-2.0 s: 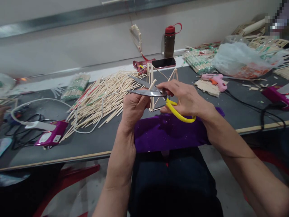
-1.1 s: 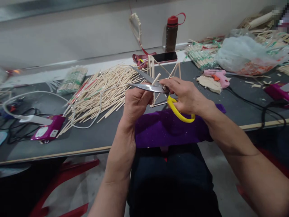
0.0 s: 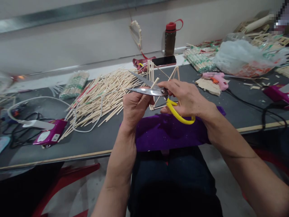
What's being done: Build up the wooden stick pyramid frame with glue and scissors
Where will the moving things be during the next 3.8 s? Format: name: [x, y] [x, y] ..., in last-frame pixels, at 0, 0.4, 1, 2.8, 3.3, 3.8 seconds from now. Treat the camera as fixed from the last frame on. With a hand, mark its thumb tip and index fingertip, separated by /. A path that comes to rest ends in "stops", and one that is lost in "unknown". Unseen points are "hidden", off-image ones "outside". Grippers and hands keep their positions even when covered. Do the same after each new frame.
scissors with yellow and red handles: [164, 93] [165, 94] [166, 95] [157, 92] [155, 71] [137, 90]
wooden stick: [151, 88] [152, 89] [152, 90] hidden [128, 98] [107, 117]
right hand: [162, 109]/[158, 87] [163, 112]/[158, 90] [170, 104]/[158, 92] [163, 99]/[156, 85] [156, 84]/[147, 68] [145, 106]/[129, 93]

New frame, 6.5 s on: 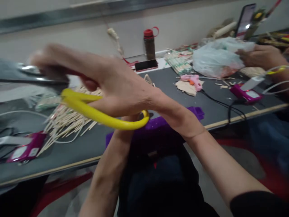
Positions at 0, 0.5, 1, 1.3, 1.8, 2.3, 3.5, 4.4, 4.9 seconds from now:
scissors with yellow and red handles: hidden [75, 78] [96, 52] [113, 54] [83, 94] [86, 104] [87, 106] [84, 119] [92, 117]
wooden stick: hidden [10, 96] [53, 20] [64, 35] [23, 89] [48, 105] [41, 114] [34, 134] [54, 126]

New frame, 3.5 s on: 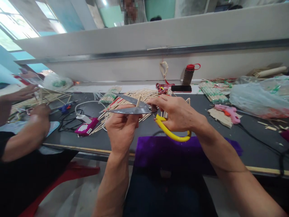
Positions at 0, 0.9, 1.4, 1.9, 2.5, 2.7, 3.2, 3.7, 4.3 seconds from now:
scissors with yellow and red handles: [152, 109] [153, 117] [152, 117] [151, 118] [149, 120] [151, 118] [151, 117] [150, 116] hidden
wooden stick: [137, 107] [135, 117] [137, 116] [136, 116] [132, 120] [133, 120] [135, 116] stops
left hand: [138, 108]/[137, 112] [138, 119]/[138, 125] [140, 119]/[139, 125] [139, 122]/[137, 124] [134, 124]/[137, 136] [138, 122]/[138, 138] [137, 117]/[136, 135] [138, 117]/[138, 131] [136, 119]/[136, 136]
right hand: [157, 118]/[148, 107] [159, 126]/[146, 115] [158, 126]/[150, 116] [154, 129]/[147, 116] [150, 138]/[143, 115] [150, 140]/[143, 113] [151, 132]/[143, 115] [157, 124]/[144, 115] unknown

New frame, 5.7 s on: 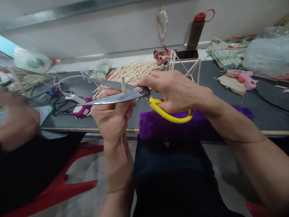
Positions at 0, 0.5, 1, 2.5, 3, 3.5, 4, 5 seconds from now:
scissors with yellow and red handles: [144, 93] [145, 93] [144, 95] [147, 91] [144, 93] [144, 93] [145, 94] [154, 98]
wooden stick: [124, 89] [124, 89] [125, 91] [130, 87] [127, 89] [125, 89] [126, 90] [147, 107]
left hand: [131, 93]/[127, 101] [128, 94]/[135, 105] [129, 95]/[134, 107] [133, 91]/[136, 109] [129, 93]/[133, 108] [129, 95]/[131, 103] [129, 93]/[133, 113] [160, 102]/[154, 88]
right hand: [152, 100]/[138, 89] [147, 114]/[138, 88] [150, 105]/[138, 94] [149, 112]/[139, 88] [153, 102]/[140, 91] [147, 112]/[139, 88] [147, 112]/[140, 91] [165, 105]/[151, 95]

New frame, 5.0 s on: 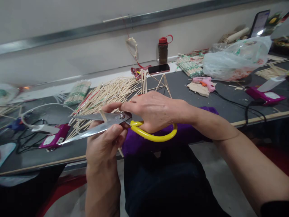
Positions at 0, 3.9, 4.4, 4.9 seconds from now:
scissors with yellow and red handles: [125, 118] hidden [114, 129] [113, 126]
wooden stick: [112, 133] hidden hidden [100, 140]
right hand: [136, 124]/[123, 115] [173, 39]/[169, 30] [132, 122]/[120, 117] [132, 134]/[112, 116]

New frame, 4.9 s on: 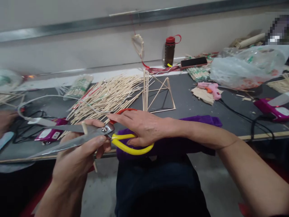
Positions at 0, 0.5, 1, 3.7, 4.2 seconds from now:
scissors with yellow and red handles: [107, 131] [121, 125] [121, 128] [126, 130] [130, 132]
wooden stick: [89, 146] [101, 143] [103, 145] hidden [115, 149]
left hand: [110, 134]/[104, 128] [111, 134]/[109, 136] [109, 135]/[106, 138] unknown
right hand: [126, 139]/[107, 119] [131, 134]/[119, 118] [128, 138]/[118, 119] [135, 127]/[120, 122] [135, 142]/[129, 131]

